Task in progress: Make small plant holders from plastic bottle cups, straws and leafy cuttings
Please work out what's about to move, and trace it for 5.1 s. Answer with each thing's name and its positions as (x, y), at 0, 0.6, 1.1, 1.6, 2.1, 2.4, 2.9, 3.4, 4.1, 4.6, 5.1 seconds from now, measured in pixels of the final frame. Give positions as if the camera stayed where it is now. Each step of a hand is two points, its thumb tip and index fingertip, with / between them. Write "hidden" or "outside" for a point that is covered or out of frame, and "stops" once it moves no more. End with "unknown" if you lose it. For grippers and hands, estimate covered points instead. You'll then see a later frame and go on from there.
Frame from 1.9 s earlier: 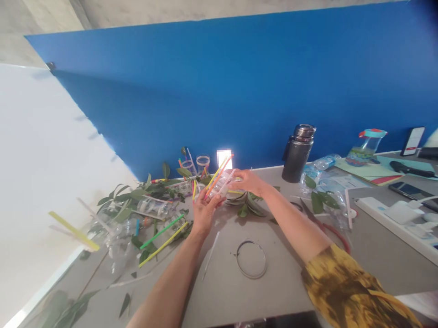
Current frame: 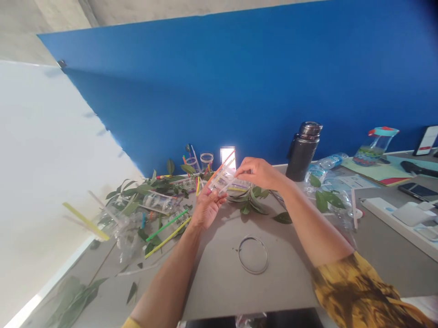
white straw: (227, 186) (227, 185) (226, 184) (227, 181) (226, 180) (225, 179) (221, 178) (222, 180) (221, 177) (221, 175) (212, 171)
left hand: (219, 190)/(216, 176) (224, 193)/(219, 178) (225, 193)/(220, 178) (222, 190)/(218, 179) (223, 191)/(218, 178) (220, 191)/(208, 178) (223, 190)/(215, 181) (228, 195)/(216, 180) (223, 191)/(217, 180) (221, 191)/(217, 181) (215, 187)/(214, 180)
right hand: (239, 176)/(235, 180) (238, 177)/(235, 182) (236, 179)/(234, 183) (236, 177)/(238, 169) (229, 178)/(232, 178) (229, 177)/(232, 179) (226, 179)/(225, 181) (225, 193)/(225, 188) (223, 183)/(225, 184) (223, 182)/(225, 182) (227, 174)/(225, 170)

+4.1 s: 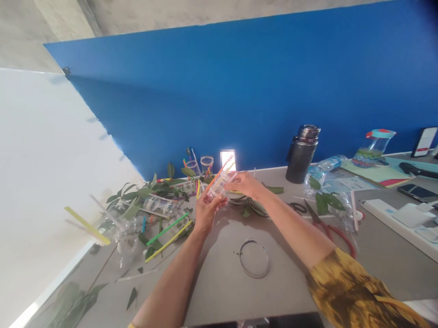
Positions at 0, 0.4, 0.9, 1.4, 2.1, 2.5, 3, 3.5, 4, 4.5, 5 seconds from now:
clear plastic bottle cup with straws: (219, 185) (221, 181) (217, 179) (207, 175) (222, 183) (223, 183) (221, 181) stops
white straw: (221, 180) (222, 178) (212, 174) (196, 166) hidden hidden hidden hidden hidden hidden hidden
left hand: (224, 194)/(217, 183) (222, 193)/(217, 184) (216, 190)/(214, 183) (197, 185)/(208, 180) (219, 191)/(218, 182) (226, 197)/(223, 183) (218, 191)/(217, 184) (219, 192)/(217, 181) (223, 193)/(215, 181) (221, 193)/(213, 181) (220, 192)/(212, 183)
right hand: (223, 186)/(225, 187) (224, 184)/(226, 185) (227, 177)/(225, 173) unknown

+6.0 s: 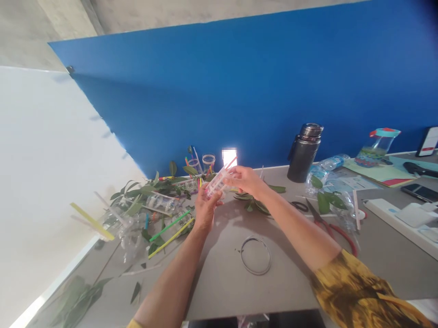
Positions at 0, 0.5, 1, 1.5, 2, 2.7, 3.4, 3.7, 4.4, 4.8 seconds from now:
clear plastic bottle cup with straws: (219, 182) (220, 182) (220, 181) (212, 176) (198, 171) (204, 173) (204, 173) (204, 174) (219, 182) (219, 181)
white straw: hidden hidden hidden (206, 170) (188, 163) (195, 166) (195, 166) (197, 168) hidden hidden
white straw: (222, 179) (222, 180) (222, 177) (209, 172) (193, 163) (198, 167) (199, 167) (201, 170) hidden hidden
purple straw: hidden hidden hidden hidden (198, 234) (202, 234) (201, 236) (219, 224) (225, 192) (224, 190)
left hand: (222, 191)/(212, 183) (222, 191)/(212, 182) (222, 191)/(215, 181) (210, 185)/(205, 177) (191, 180)/(197, 178) (195, 180)/(201, 179) (196, 181)/(201, 180) (197, 182)/(201, 179) (223, 199)/(220, 186) (225, 195)/(220, 186)
right hand: (222, 183)/(225, 179) (224, 191)/(225, 183) (225, 185)/(227, 180) (232, 163)/(232, 169) (215, 223)/(205, 230) (208, 235)/(204, 233) (203, 239)/(200, 239) (221, 216)/(217, 219) (230, 185)/(227, 192) (227, 187)/(226, 193)

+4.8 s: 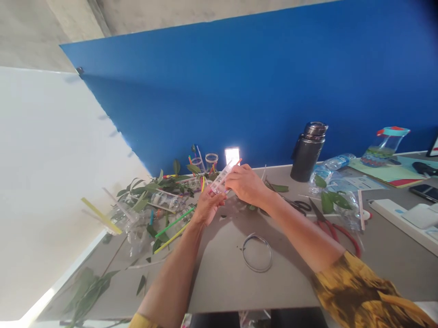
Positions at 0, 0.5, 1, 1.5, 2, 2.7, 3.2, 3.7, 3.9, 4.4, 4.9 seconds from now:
purple straw: (227, 188) (229, 176) (233, 177) (232, 178) (233, 177) (231, 179) (233, 180) (233, 179) (233, 179) (230, 179) (234, 179)
right hand: (230, 185)/(229, 191) (240, 169)/(239, 171) (229, 176)/(235, 179) (230, 173)/(237, 178) (231, 172)/(238, 178) (225, 184)/(227, 181) (224, 187)/(231, 184) (227, 180)/(230, 181) (226, 180)/(231, 182) (230, 174)/(234, 179) (229, 184)/(229, 165)

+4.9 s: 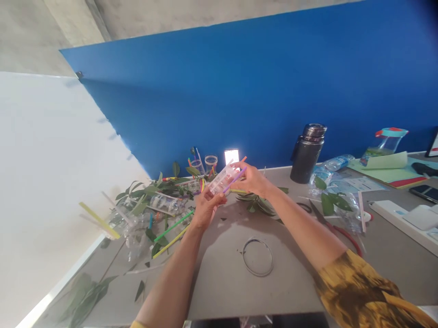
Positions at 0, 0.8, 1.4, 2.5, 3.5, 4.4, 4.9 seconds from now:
clear plastic bottle cup with straws: (223, 180) (222, 179) (226, 181) (232, 200) (232, 199) (229, 181) (206, 174)
purple straw: (233, 181) (232, 180) (233, 181) (234, 194) (233, 196) (236, 178) (205, 171)
left hand: (225, 193)/(222, 183) (224, 192)/(219, 181) (216, 189)/(213, 181) (236, 209)/(229, 191) (235, 209)/(230, 192) (226, 193)/(225, 184) (200, 184)/(201, 176)
right hand: (228, 186)/(228, 167) (230, 181)/(229, 171) (230, 184)/(232, 179) (261, 152)/(258, 156) (257, 186)/(254, 188) (240, 180)/(241, 185) (230, 177)/(224, 167)

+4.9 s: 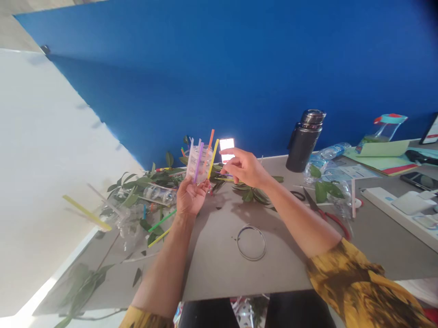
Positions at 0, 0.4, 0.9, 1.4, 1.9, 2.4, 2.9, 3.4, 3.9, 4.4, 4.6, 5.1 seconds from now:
clear plastic bottle cup with straws: (199, 164) (196, 163) (195, 164) (197, 163) (207, 165) (211, 167) (212, 170) (214, 171) (215, 171) (214, 170) (215, 170) (218, 171)
purple straw: (198, 161) (193, 161) (192, 162) (192, 162) (204, 164) (209, 163) (212, 166) (216, 168) stops
red straw: hidden hidden (214, 189) (223, 171) (219, 156) (223, 163) (221, 163) (225, 168) (227, 167) (225, 164) (227, 164) (229, 166)
left hand: (193, 175)/(194, 166) (187, 173)/(195, 168) (185, 174)/(194, 168) (188, 174)/(194, 169) (201, 176)/(204, 170) (211, 179)/(210, 172) (222, 185)/(212, 173) (223, 186)/(210, 173) (226, 188)/(212, 172) (223, 185)/(212, 172) (223, 185)/(214, 173) (224, 187)/(216, 173)
right hand: (224, 167)/(218, 157) (219, 197)/(212, 199) (217, 198)/(221, 195) (230, 188)/(233, 189) (216, 177)/(217, 180) (220, 175)/(220, 176) (220, 178)/(220, 177) (221, 170)/(224, 174) (221, 169)/(225, 169) (221, 168)/(225, 166) (220, 167)/(226, 164) (221, 165)/(228, 168)

